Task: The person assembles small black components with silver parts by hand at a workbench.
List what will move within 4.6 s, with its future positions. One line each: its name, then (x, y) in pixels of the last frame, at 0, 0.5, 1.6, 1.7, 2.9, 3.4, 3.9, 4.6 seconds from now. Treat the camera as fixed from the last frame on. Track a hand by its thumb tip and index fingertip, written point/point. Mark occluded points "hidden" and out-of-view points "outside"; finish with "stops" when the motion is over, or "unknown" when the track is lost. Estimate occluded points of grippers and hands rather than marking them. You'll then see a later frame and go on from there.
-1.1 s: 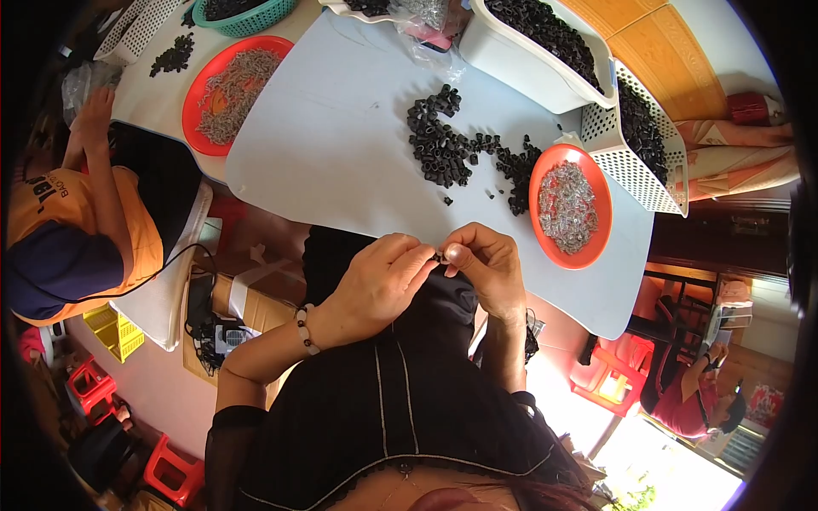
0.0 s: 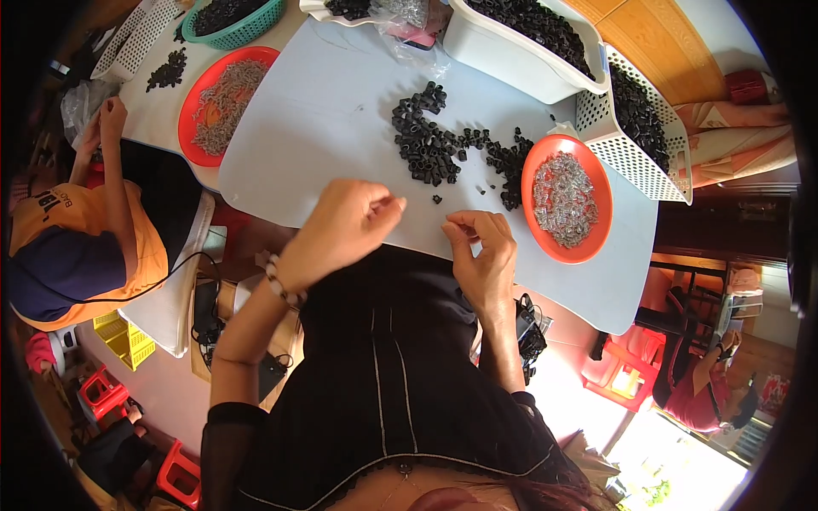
black plastic housing: hidden hidden (412, 219) (414, 222) (428, 238) (418, 236) (422, 241) (433, 252)
small black plastic insert: hidden hidden (432, 196) (432, 196) (432, 196) (432, 196) (436, 216) (441, 246)
left hand: (402, 205)/(379, 218) (378, 156)/(356, 169) (410, 227)/(414, 217) (413, 230)/(417, 218) (424, 251)/(419, 229) (421, 245)/(416, 228) (423, 248)/(420, 233) (431, 258)/(431, 243)
right hand: (451, 228)/(454, 222) (452, 219)/(457, 216) (443, 219)/(440, 205) (442, 222)/(441, 207) (446, 239)/(448, 224) (481, 224)/(482, 211) (465, 217)/(464, 209) (454, 254)/(452, 254)

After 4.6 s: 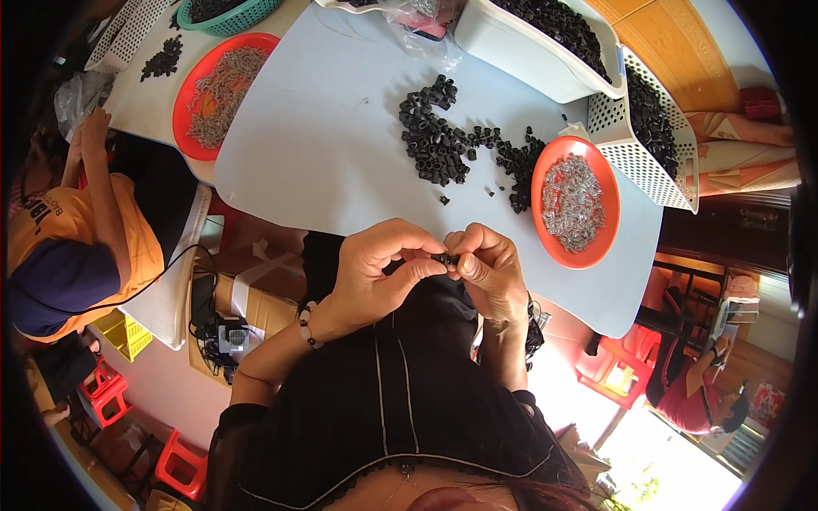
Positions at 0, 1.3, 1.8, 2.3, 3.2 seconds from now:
black plastic housing: (440, 258) (446, 263) (446, 263) (445, 276) (451, 247)
small black plastic insert: (452, 261) (452, 261) (453, 264) (447, 282) (466, 254)
left hand: (438, 264)/(438, 248) (445, 266)/(442, 255) (444, 269)/(444, 253) (438, 279)/(441, 269) (450, 260)/(447, 241)
right hand: (462, 261)/(459, 260) (471, 260)/(458, 256) (477, 256)/(432, 251) (473, 268)/(420, 266) (461, 241)/(459, 244)

